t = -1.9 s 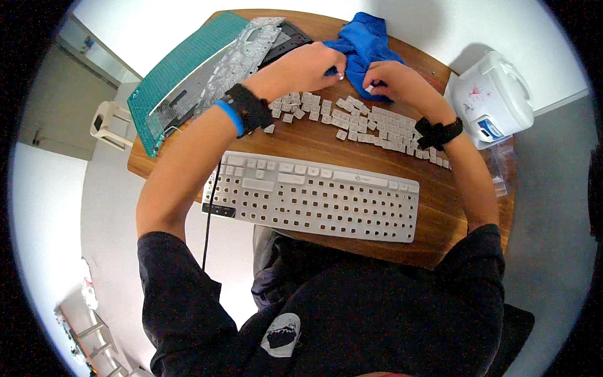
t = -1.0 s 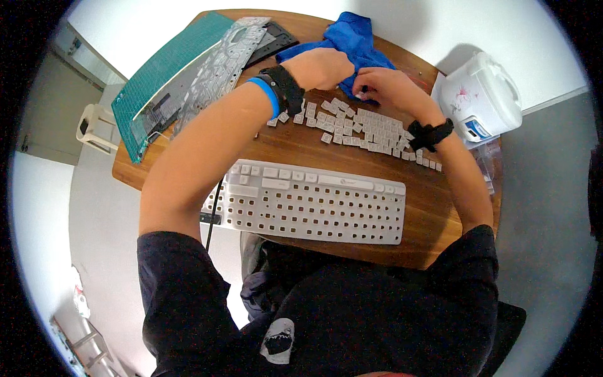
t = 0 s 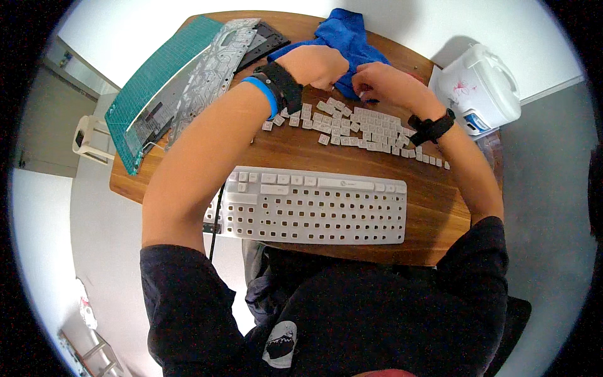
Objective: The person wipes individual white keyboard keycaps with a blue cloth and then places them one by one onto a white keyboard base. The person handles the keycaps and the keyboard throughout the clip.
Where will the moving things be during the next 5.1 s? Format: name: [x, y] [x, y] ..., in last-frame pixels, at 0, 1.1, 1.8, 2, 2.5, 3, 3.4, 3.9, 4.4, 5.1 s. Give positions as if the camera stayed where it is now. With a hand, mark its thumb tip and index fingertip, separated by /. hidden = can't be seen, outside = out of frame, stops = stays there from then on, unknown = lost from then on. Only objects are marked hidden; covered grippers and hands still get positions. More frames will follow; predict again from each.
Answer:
small white keycap: hidden [344, 84] [350, 91] [350, 89] [341, 86] [346, 86] [345, 92] [308, 94] [292, 133] [268, 194]
small white keycap: [362, 95] [380, 101] [381, 92] [379, 91] [380, 94] [379, 95] [380, 96] [388, 97] [338, 150] [307, 186]
left hand: [325, 85]/[326, 79] [339, 87]/[343, 82] [349, 89]/[350, 85] [344, 89]/[352, 87] [336, 84]/[350, 83] [337, 82]/[349, 85] [342, 85]/[348, 91] [301, 99]/[310, 96] [244, 194]/[270, 179] [250, 199]/[273, 185]
right hand: [365, 98]/[359, 91] [380, 102]/[380, 98] [381, 91]/[377, 85] [380, 94]/[374, 87] [380, 96]/[374, 88] [381, 97]/[375, 89] [381, 96]/[375, 87] [389, 101]/[385, 89] [344, 151]/[334, 145] [312, 193]/[302, 182]

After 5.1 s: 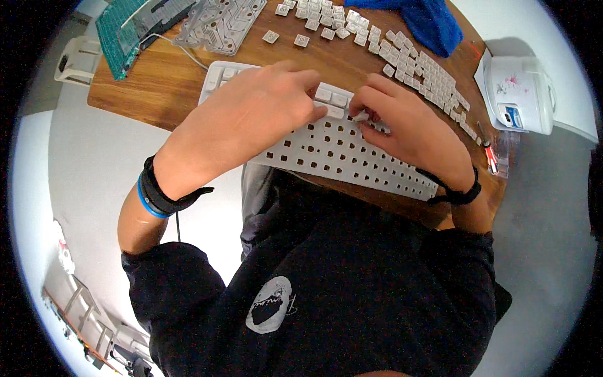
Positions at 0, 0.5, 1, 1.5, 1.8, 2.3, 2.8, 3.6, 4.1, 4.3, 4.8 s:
small white keycap: [361, 116] [360, 117] [356, 119] [352, 120] [349, 116] [350, 119] [354, 118] [353, 118] [350, 118] [348, 117] [346, 115]
left hand: [289, 117]/[321, 105] [292, 115]/[323, 104] [292, 111]/[324, 105] [293, 112]/[324, 106] [294, 112]/[323, 104] [298, 115]/[321, 107] [297, 117]/[320, 108] [308, 119]/[314, 105] stops

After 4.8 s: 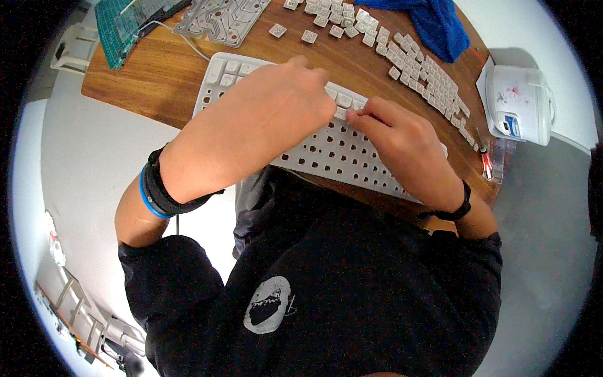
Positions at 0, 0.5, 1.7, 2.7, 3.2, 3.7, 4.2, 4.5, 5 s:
small white keycap: [350, 116] [350, 115] [378, 117] [448, 50] [424, 46] [439, 44] [366, 124] [363, 122] [368, 126]
left hand: [317, 117]/[314, 103] [309, 114]/[319, 105] [343, 122]/[358, 99] [328, 132]/[335, 125] [337, 125]/[340, 119] [342, 117]/[338, 112] [348, 119]/[335, 109] [343, 119]/[344, 110] [335, 120]/[337, 114]
right hand: [368, 140]/[356, 118] [362, 126]/[356, 117] [386, 126]/[389, 110] [448, 54]/[452, 46] [426, 49]/[427, 42] [439, 49]/[440, 43] [373, 135]/[370, 122] [371, 130]/[377, 123] [377, 138]/[378, 131]

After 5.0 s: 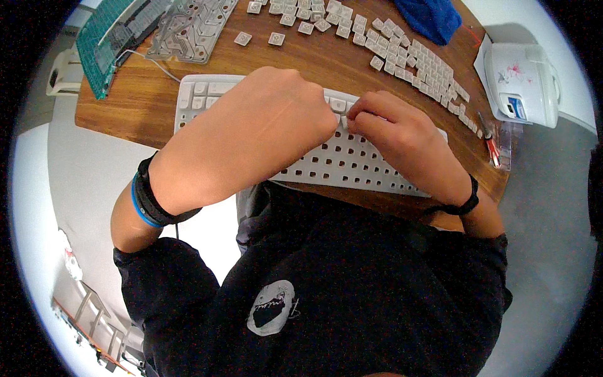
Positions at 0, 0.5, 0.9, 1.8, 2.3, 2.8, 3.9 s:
left hand: [312, 123]/[315, 116] [308, 123]/[309, 118] [306, 123]/[314, 117] [296, 131]/[314, 121] [298, 135]/[311, 122] [299, 137]/[310, 117] [308, 133]/[305, 116]
right hand: [362, 136]/[362, 128] [352, 136]/[357, 128] [370, 141]/[358, 128] [358, 131]/[357, 119] [356, 130]/[351, 115] [389, 39]/[391, 29] [388, 20]/[391, 14]

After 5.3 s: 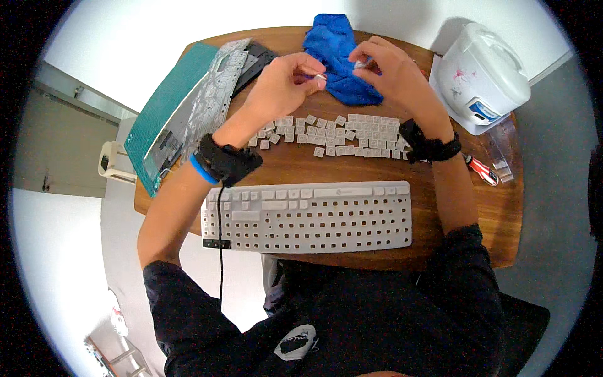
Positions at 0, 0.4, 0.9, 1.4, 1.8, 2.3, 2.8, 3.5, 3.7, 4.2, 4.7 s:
small white keycap: [360, 65] [382, 85] [370, 80] [371, 91] [376, 98] [379, 98] [372, 91] [365, 85] [370, 86] [372, 88] [379, 86]
small white keycap: [319, 77] [348, 63] [345, 70] [352, 80] [361, 72] [353, 81] [345, 85] [343, 86] [346, 86] [355, 79] [346, 89]
left hand: [325, 80]/[325, 73] [350, 69]/[353, 63] [346, 70]/[350, 67] [353, 81]/[358, 77] [358, 75]/[365, 72] [352, 82]/[356, 78] [342, 86]/[346, 81] [339, 89]/[349, 83] [340, 88]/[348, 82] [353, 81]/[355, 77] [346, 87]/[346, 85]
right hand: [356, 76]/[357, 65] [378, 83]/[378, 76] [370, 88]/[371, 76] [372, 96]/[372, 84] [379, 102]/[377, 88] [379, 103]/[380, 92] [372, 92]/[373, 83] [368, 86]/[368, 79] [372, 88]/[374, 80] [376, 90]/[372, 82] [381, 90]/[381, 83]

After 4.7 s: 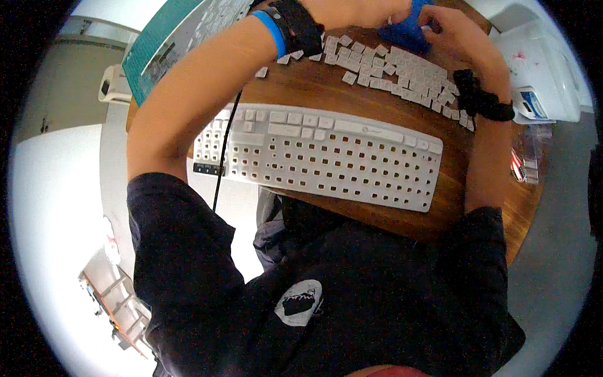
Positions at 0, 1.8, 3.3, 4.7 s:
small white keycap: [427, 29] [277, 142] [304, 98] [295, 100]
left hand: [390, 17]/[391, 16] [250, 152]/[258, 120] [249, 158]/[256, 119] [257, 159]/[257, 119]
right hand: [430, 34]/[430, 28] [308, 148]/[299, 138] [324, 101]/[317, 90] [337, 19]/[324, 10]

